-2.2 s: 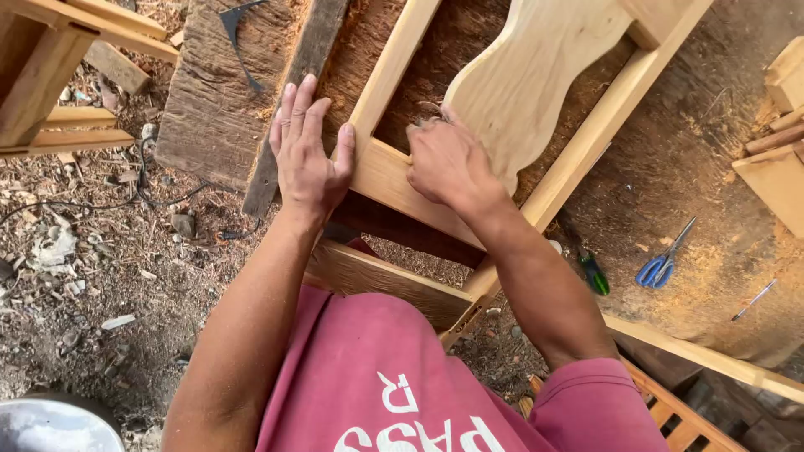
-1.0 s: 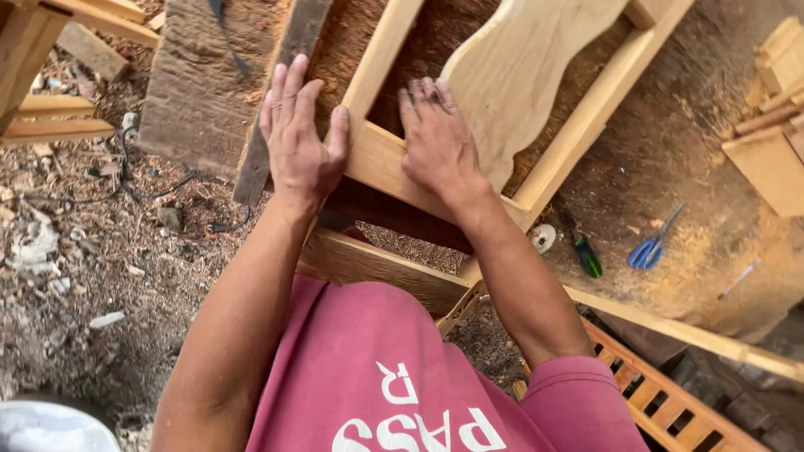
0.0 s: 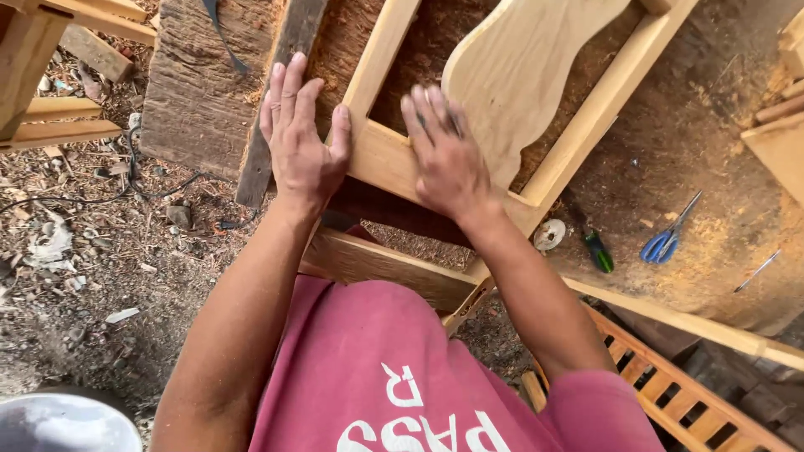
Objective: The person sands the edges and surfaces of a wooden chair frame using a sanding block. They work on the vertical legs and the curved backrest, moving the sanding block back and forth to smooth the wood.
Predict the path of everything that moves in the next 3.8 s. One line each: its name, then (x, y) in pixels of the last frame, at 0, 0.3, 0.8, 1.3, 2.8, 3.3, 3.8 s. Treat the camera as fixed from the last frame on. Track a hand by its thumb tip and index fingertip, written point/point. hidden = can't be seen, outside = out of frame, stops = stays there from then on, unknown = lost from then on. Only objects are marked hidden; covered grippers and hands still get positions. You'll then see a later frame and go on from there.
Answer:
folded piece of sandpaper: (440, 121) (543, 124) (591, 170) (428, 89) (427, 95) (429, 90) (424, 96)
left hand: (344, 106)/(323, 79) (389, 138)/(339, 95) (437, 130)/(419, 40) (364, 55)/(337, 13) (376, 55)/(335, 8) stops
right hand: (422, 151)/(411, 91) (506, 201)/(510, 96) (558, 224)/(573, 138) (413, 123)/(404, 93) (426, 132)/(417, 119) (424, 132)/(421, 123) (418, 129)/(416, 124)

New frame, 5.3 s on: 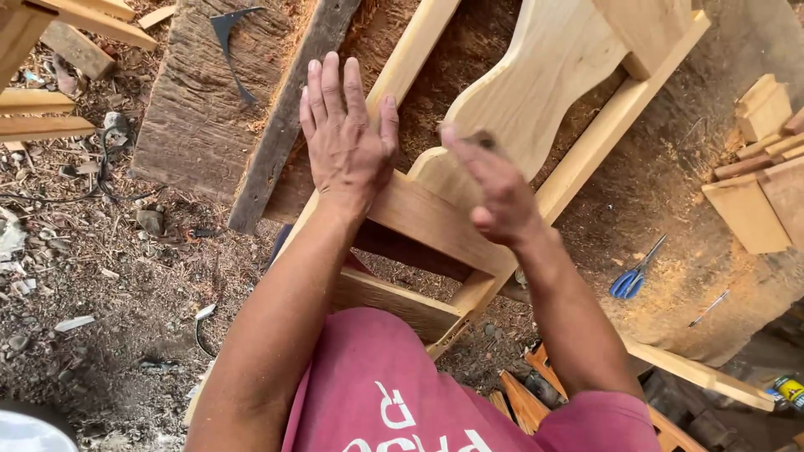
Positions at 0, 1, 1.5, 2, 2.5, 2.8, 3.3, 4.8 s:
folded piece of sandpaper: (479, 141) (455, 146) (453, 151) (448, 141) (466, 151) (461, 161) (413, 144) (413, 154)
right hand: (475, 221)/(446, 136) (439, 205)/(422, 137) (467, 196)/(425, 144) (455, 184)/(417, 133) (454, 201)/(433, 149) (478, 203)/(428, 155) (419, 181)/(415, 181) (401, 213)/(399, 178)

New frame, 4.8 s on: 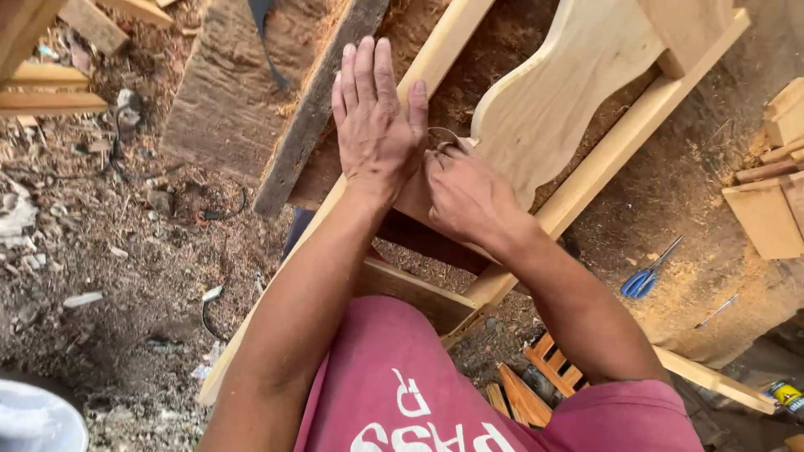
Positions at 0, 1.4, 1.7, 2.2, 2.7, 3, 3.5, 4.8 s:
folded piece of sandpaper: (445, 142) (461, 134) (466, 131) (464, 126) (566, 201) (514, 146) (448, 162) hidden
left hand: (420, 86)/(381, 40) (424, 86)/(383, 41) (391, 80)/(373, 39) (379, 79)/(363, 38) (472, 234)/(456, 197) (444, 202)/(434, 153) (354, 143)/(345, 106) (355, 130)/(347, 100)
right hand: (429, 201)/(429, 165) (432, 183)/(442, 150) (435, 182)/(444, 133) (447, 170)/(438, 140) (541, 243)/(528, 181) (477, 184)/(467, 139) (416, 226)/(423, 136) (355, 128)/(428, 117)

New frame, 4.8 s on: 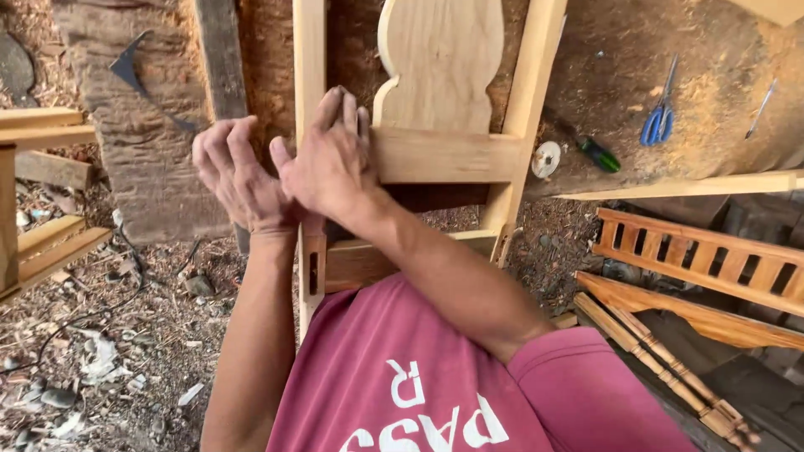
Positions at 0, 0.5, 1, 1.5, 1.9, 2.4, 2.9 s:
folded piece of sandpaper: hidden (347, 113) (352, 117) (358, 124) (356, 119) (336, 165) hidden
left hand: (278, 140)/(253, 117) (278, 143)/(248, 123) (272, 147)/(243, 124) (279, 145)/(247, 126) (271, 151)/(238, 132) (302, 188)/(268, 163) (293, 437)/(280, 408)
right hand: (270, 139)/(334, 89) (314, 165)/(337, 105) (354, 118)/(333, 103) (341, 176)/(322, 105) (339, 158)/(315, 116) (292, 209)/(322, 165) unknown

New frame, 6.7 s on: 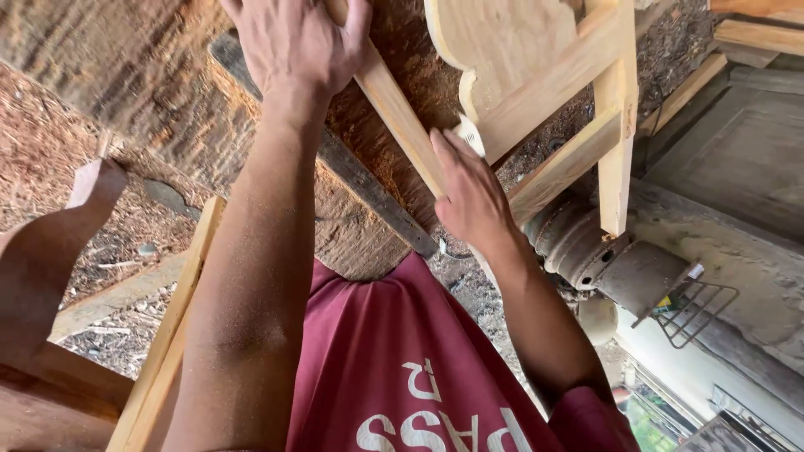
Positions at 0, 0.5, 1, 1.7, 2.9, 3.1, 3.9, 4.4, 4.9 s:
folded piece of sandpaper: (466, 136) (439, 109) (416, 65) (391, 20) outside outside outside (443, 137) (378, 14)
right hand: (451, 195)/(436, 132) (404, 187)/(412, 89) (381, 134)/(385, 47) (379, 103)/outside (314, 13)/outside (344, 59)/outside (359, 11)/outside (425, 172)/(401, 116) (388, 82)/(330, 9)

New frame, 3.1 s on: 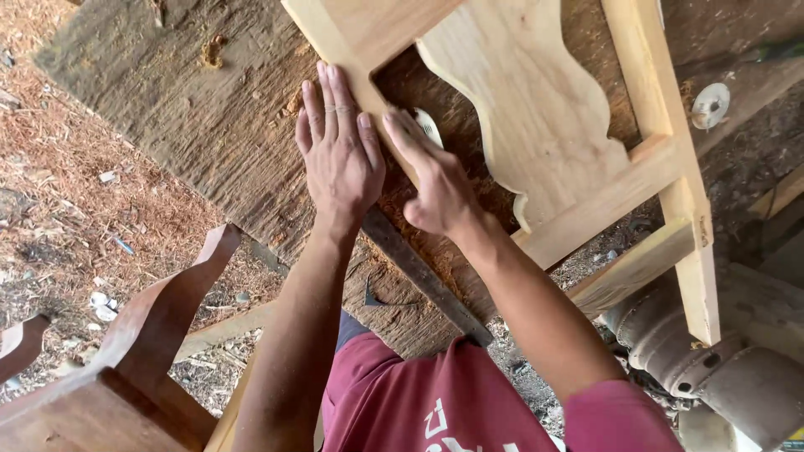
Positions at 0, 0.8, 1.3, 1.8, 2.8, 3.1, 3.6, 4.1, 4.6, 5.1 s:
folded piece of sandpaper: (425, 127) (422, 107) (494, 241) (442, 150) (456, 285) (493, 286) (472, 265) (443, 219) (437, 210) hidden
left hand: (365, 111)/(332, 69) (364, 111)/(333, 67) (365, 110)/(334, 66) (357, 113)/(335, 74) (462, 301)/(454, 279) (509, 292)/(488, 277) (497, 255)/(470, 239) (462, 216)/(443, 203) (457, 205)/(437, 189) (378, 98)/(356, 85)
right hand: (407, 202)/(391, 108) (419, 181)/(388, 92) (478, 268)/(457, 224) (448, 195)/(404, 152) (581, 213)/(586, 171) (570, 265)/(589, 192) (568, 241)/(590, 189) (563, 230)/(588, 187) (556, 219)/(575, 159) (511, 159)/(550, 73)

